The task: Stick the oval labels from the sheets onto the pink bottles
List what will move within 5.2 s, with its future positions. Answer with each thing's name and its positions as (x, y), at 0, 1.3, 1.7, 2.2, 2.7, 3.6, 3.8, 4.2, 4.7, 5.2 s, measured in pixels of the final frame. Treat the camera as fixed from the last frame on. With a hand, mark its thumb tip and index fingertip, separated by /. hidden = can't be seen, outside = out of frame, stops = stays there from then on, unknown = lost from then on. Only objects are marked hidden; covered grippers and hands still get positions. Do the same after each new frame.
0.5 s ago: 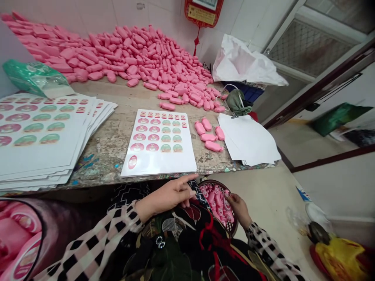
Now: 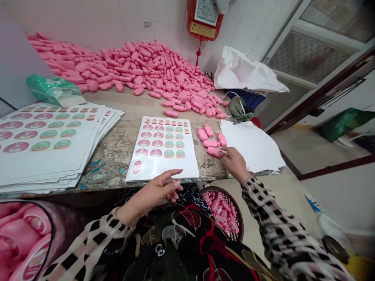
small pink bottle: (214, 152) (125, 183) (139, 192) (139, 192) (141, 192) (140, 191) (140, 192) (141, 191) (120, 187) (136, 185)
pink oval label: (137, 167) (137, 167) (137, 167) (137, 167) (137, 167) (137, 168) (136, 168) (136, 163) (142, 169) (135, 186)
left hand: (180, 182)/(181, 172) (131, 185)/(132, 172) (133, 199)/(142, 176) (134, 198)/(143, 176) (136, 198)/(144, 175) (139, 194)/(144, 170) (140, 194)/(144, 171) (138, 195)/(145, 173) (110, 169)/(135, 170) (127, 168)/(149, 169)
right hand: (220, 154)/(219, 152) (145, 162)/(147, 162) (145, 163)/(147, 164) (145, 163)/(147, 163) (145, 166)/(146, 168) (141, 166)/(148, 168) (139, 165)/(146, 166) (139, 161)/(148, 161) (147, 168)/(156, 167) (142, 182)/(151, 182)

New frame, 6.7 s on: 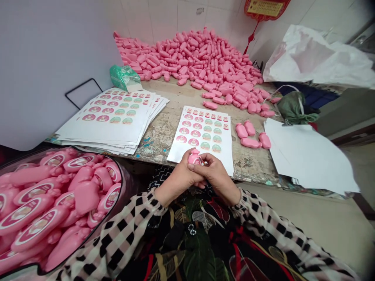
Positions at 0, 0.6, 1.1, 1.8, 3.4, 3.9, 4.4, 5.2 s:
small pink bottle: (195, 160) (212, 176) hidden hidden hidden hidden hidden hidden
small pink bottle: (251, 143) (251, 143) (251, 143) (251, 143) (251, 143) (251, 143) (247, 141) (214, 180)
pink oval label: (196, 161) (215, 179) hidden hidden hidden hidden hidden hidden
white sheet of stickers: (203, 137) (203, 137) (203, 137) (201, 137) (109, 103) (112, 108) (115, 112) (115, 112)
left hand: (209, 178)/(197, 151) (218, 174)/(218, 163) (214, 171)/(213, 166) (193, 167)/(193, 166) (100, 118)/(96, 108) unknown
right hand: (191, 165)/(196, 162) (219, 166)/(214, 167) unknown

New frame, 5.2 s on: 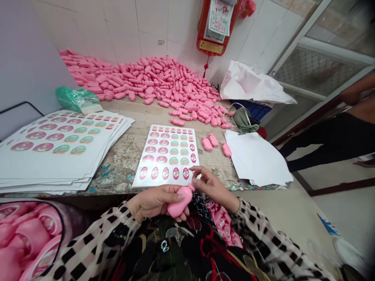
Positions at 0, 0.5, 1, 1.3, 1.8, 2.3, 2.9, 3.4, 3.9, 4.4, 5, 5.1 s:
small pink bottle: (180, 201) (179, 162) hidden hidden hidden hidden hidden hidden hidden hidden hidden hidden
left hand: (184, 197)/(189, 199) (188, 169)/(185, 166) (193, 158)/(194, 152) (193, 159)/(194, 151) (194, 160)/(194, 151) (193, 160)/(194, 151) (193, 160)/(194, 151) (193, 160)/(194, 152) (193, 162)/(195, 152) stops
right hand: (194, 179)/(191, 172) (201, 151)/(200, 151) (198, 144)/(198, 146) (198, 145)/(197, 147) (197, 145)/(197, 146) (198, 144)/(197, 146) (198, 146)/(197, 147) (196, 143)/(196, 145) (197, 146)/(198, 148) (194, 146)/(198, 147) (195, 140)/(199, 142) (197, 139)/(202, 143)

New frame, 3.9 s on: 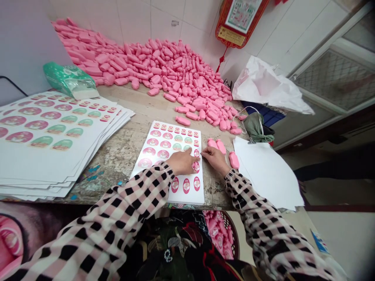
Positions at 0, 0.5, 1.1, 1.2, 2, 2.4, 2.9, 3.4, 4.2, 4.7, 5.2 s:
small pink bottle: hidden hidden hidden hidden (177, 175) (177, 176) (178, 177) (177, 178) (193, 181) (232, 234) hidden
pink oval label: (196, 154) (197, 153) (199, 149) (201, 149) (180, 177) (177, 180) (178, 179) (178, 178) (194, 180) (233, 234) hidden
left hand: (197, 173)/(200, 160) (196, 176)/(201, 162) (197, 175)/(203, 162) (197, 174)/(203, 161) (174, 156)/(188, 160) (174, 156)/(189, 160) (176, 157)/(190, 161) (174, 157)/(189, 162) (195, 180)/(197, 180) (209, 211)/(209, 186) (197, 195)/(195, 184)
right hand: (203, 153)/(203, 155) (199, 152)/(203, 154) (202, 147)/(206, 150) (204, 147)/(209, 151) (188, 176)/(191, 178) (185, 178)/(188, 180) (185, 178)/(188, 180) (189, 176)/(191, 178) (194, 188)/(194, 177) (231, 237)/(227, 229) (219, 235)/(220, 235)

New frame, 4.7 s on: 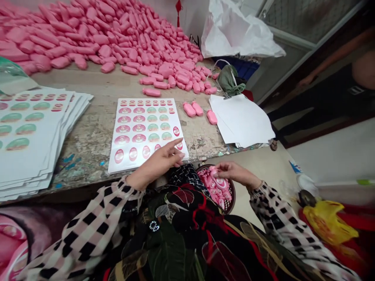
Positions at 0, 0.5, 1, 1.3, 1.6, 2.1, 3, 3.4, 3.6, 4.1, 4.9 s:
small pink bottle: (212, 117) (212, 117) (209, 115) (188, 126) (151, 155) (168, 135) stops
left hand: (186, 157)/(185, 140) (174, 150)/(173, 144) (159, 147)/(159, 141) (161, 145)/(163, 139) (156, 143)/(160, 139) (172, 138)/(169, 138) stops
right hand: (214, 175)/(212, 171) (208, 179)/(209, 179) (209, 118)/(210, 115) (190, 126)/(189, 122) (160, 151)/(156, 145) (182, 127)/(182, 128) (181, 129)/(182, 129) (182, 131)/(182, 131) (182, 129)/(183, 131) (180, 127)/(182, 129) (181, 131)/(184, 133)

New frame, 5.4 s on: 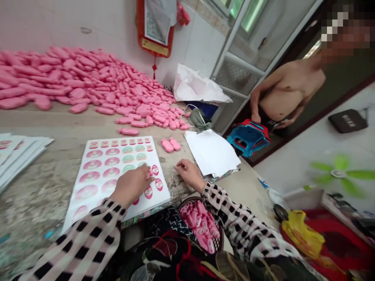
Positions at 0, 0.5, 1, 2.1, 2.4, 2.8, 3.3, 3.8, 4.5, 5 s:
right hand: (175, 168)/(176, 168) (253, 148)/(251, 149) (250, 146)/(250, 144) (161, 166)/(161, 167) (161, 168)/(161, 168) (159, 166)/(161, 167) (161, 166)/(162, 167) (162, 167)/(162, 168) (158, 168)/(162, 169) (158, 168)/(162, 170)

